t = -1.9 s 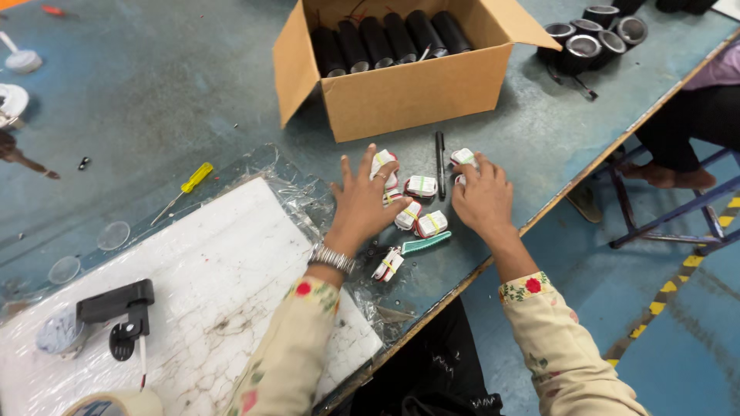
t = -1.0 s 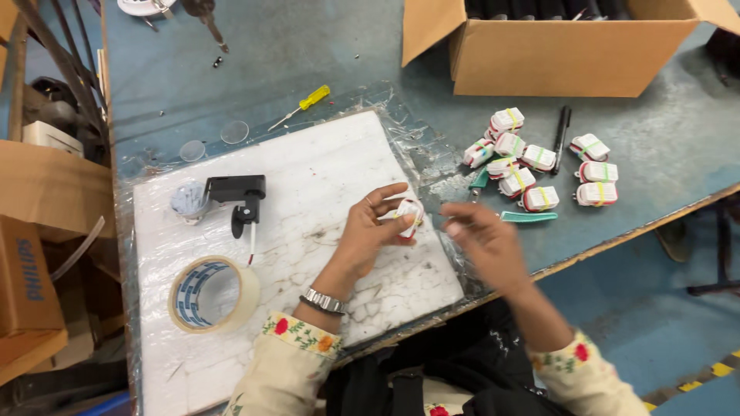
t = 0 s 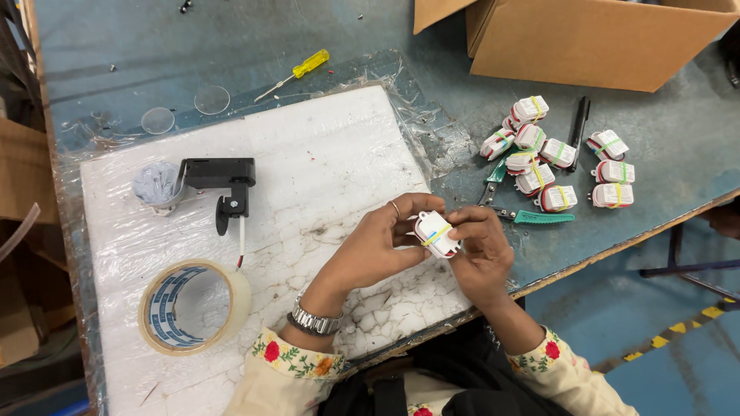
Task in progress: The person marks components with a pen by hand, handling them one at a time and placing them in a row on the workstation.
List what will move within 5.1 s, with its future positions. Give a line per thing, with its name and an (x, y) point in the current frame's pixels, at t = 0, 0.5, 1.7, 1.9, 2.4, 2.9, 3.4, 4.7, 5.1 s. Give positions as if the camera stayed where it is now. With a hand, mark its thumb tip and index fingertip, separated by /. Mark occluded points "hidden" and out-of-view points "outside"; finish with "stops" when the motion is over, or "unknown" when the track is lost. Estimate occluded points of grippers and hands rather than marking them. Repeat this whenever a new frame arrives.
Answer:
white component with yellow band: (436, 233) (439, 237) (477, 237) (475, 241) (411, 254) (402, 270) (410, 278) (408, 270) (410, 265)
white component with yellow band: (557, 198) (557, 198) (557, 198) (557, 198) (557, 198) (577, 196) (521, 236) (415, 242) (414, 246)
left hand: (429, 254)/(440, 205) (433, 259)/(443, 214) (459, 268)/(452, 225) (459, 267)/(461, 220) (431, 273)/(423, 236) (410, 290)/(411, 249) (411, 300)/(416, 265) (413, 296)/(413, 223) (409, 287)/(410, 228)
right hand: (443, 246)/(452, 234) (445, 243)/(456, 232) (458, 259)/(542, 193) (459, 262)/(538, 190) (507, 206)/(509, 187) (590, 209)/(590, 175) (551, 241)/(521, 207) (427, 260)/(429, 247) (498, 204)/(498, 189)

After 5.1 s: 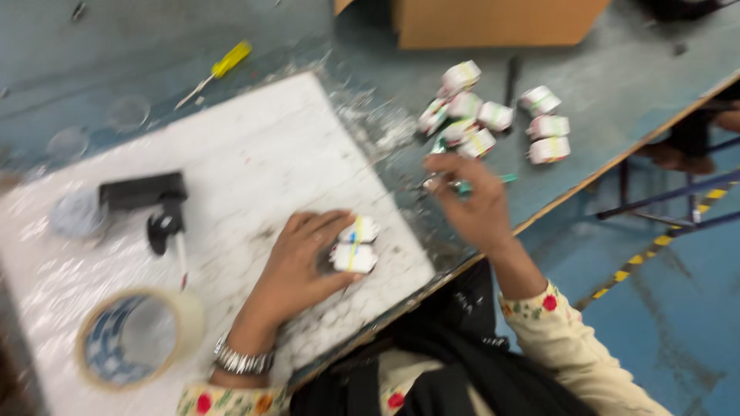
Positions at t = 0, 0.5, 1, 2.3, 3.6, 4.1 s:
white component with yellow band: (354, 258) (348, 266) (350, 269) (356, 269) (365, 275) (365, 275)
white component with yellow band: (476, 143) (480, 159) (474, 189) (351, 216) (360, 225) (360, 225)
white component with yellow band: (461, 75) (461, 75) (461, 75) (461, 75) (411, 171) (361, 183)
left hand: (355, 281)/(349, 219) (356, 293)/(352, 215) (356, 295)/(354, 221) (360, 305)/(347, 206) (372, 291)/(355, 200) (373, 304)/(340, 191)
right hand: (435, 183)/(433, 167) (460, 170)/(484, 144) (514, 190)/(462, 160) (349, 207)/(347, 196) (435, 174)/(414, 140) (366, 160)/(362, 139)

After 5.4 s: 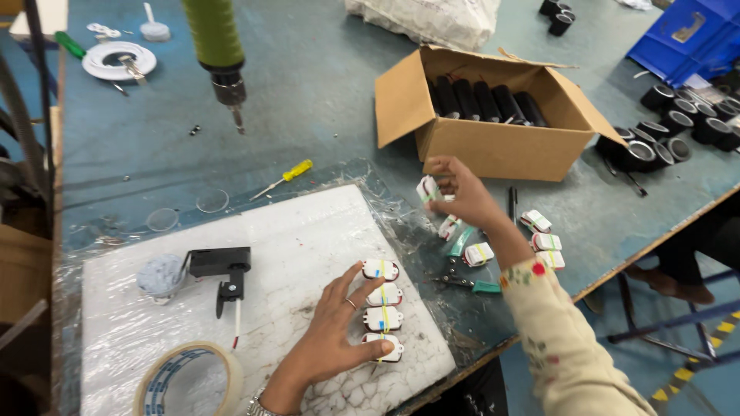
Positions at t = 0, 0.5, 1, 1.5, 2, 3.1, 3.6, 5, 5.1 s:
white component with green band: (429, 191) (415, 238) (384, 226) (378, 239) (366, 244) (378, 259) stops
white component with green band: (495, 225) (495, 225) (495, 225) (495, 225) (495, 225) (495, 225) (509, 211) (478, 281) (477, 281)
left hand: (391, 348)/(381, 279) (391, 352)/(380, 281) (392, 352)/(380, 282) (394, 367)/(381, 278) (396, 361)/(401, 308) (400, 364)/(395, 308) (400, 373)/(398, 316) stops
right hand: (427, 208)/(429, 164) (419, 255)/(408, 214) (398, 238)/(375, 239) (379, 251)/(373, 220) (374, 246)/(362, 230) (489, 179)/(513, 167) (496, 224)/(496, 200) (475, 301)/(484, 274) (472, 301)/(481, 275)

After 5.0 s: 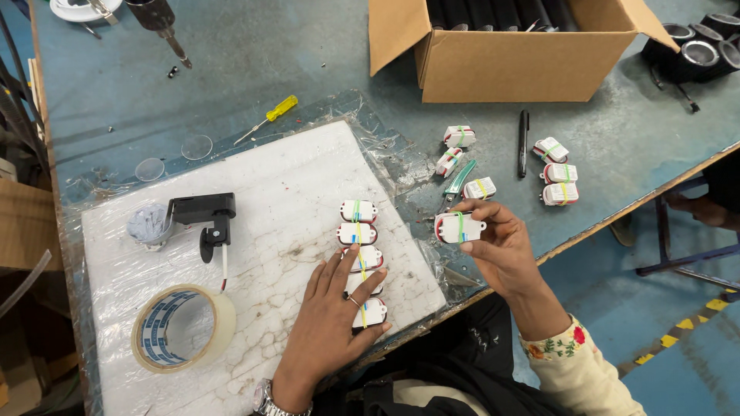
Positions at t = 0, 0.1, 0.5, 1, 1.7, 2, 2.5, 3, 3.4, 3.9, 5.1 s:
white component with yellow band: (369, 312) (369, 312) (369, 312) (369, 312) (369, 312) (369, 312) (376, 308) hidden hidden hidden (300, 316)
white component with yellow band: (364, 283) (364, 283) (364, 283) (364, 283) (364, 283) (364, 283) hidden hidden hidden (347, 262) (319, 277)
white component with yellow band: (365, 258) (365, 258) (365, 258) (365, 258) (365, 258) (365, 258) (352, 258) (347, 254) (343, 255) (335, 251) (328, 255)
white component with yellow band: (357, 233) (357, 233) (357, 233) (357, 233) (357, 233) (357, 233) (342, 238) (339, 238) (339, 238) (335, 233) (332, 233)
white component with green band: (358, 211) (358, 211) (358, 211) (358, 211) (358, 211) (358, 211) (339, 217) (337, 217) (337, 216) (338, 210) (333, 210)
white component with green band: (458, 228) (456, 227) (447, 228) (445, 234) (409, 253) (395, 276) stops
left hand: (388, 322)/(383, 270) (387, 323)/(382, 270) (386, 324)/(382, 270) (384, 319)/(380, 267) (387, 314)/(373, 254) (403, 326)/(384, 257) (397, 305)/(379, 255) (376, 301)/(376, 255) (366, 296)/(369, 263) (365, 306)/(363, 269) (296, 379)/(282, 300)
right hand: (465, 248)/(475, 219) (461, 248)/(471, 221) (454, 248)/(461, 220) (455, 249)/(466, 224) (420, 268)/(421, 247) (435, 244)/(435, 232) (355, 232)/(336, 203) (351, 227)/(327, 210) (358, 238)/(326, 212) (355, 237)/(325, 212) (481, 201)/(471, 186)

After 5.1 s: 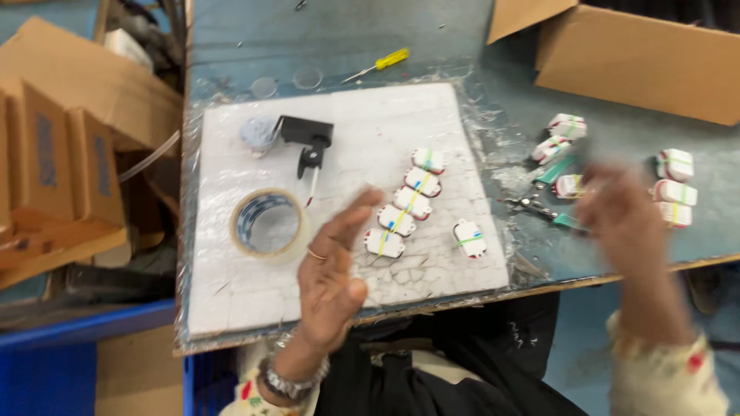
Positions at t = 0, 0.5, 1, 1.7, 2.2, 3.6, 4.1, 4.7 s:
white component with yellow band: (384, 243) (384, 243) (384, 243) (399, 247) (403, 251) (402, 245) stops
black marker pen: hidden (374, 319) (506, 293) (494, 248) (485, 225) (478, 225) stops
left hand: (381, 288)/(381, 217) (261, 286)/(315, 313) (342, 287)/(338, 245) (393, 266)/(394, 234) (396, 270)/(396, 246) (398, 264)/(394, 241) (398, 264)/(396, 240) (399, 263)/(400, 237)
right hand: (594, 195)/(587, 177) (386, 328)/(384, 299) (521, 316)/(508, 299) (436, 242)/(428, 240) (424, 239)/(418, 236) (407, 245)/(415, 238) (412, 244)/(418, 238) (413, 242)/(418, 237)

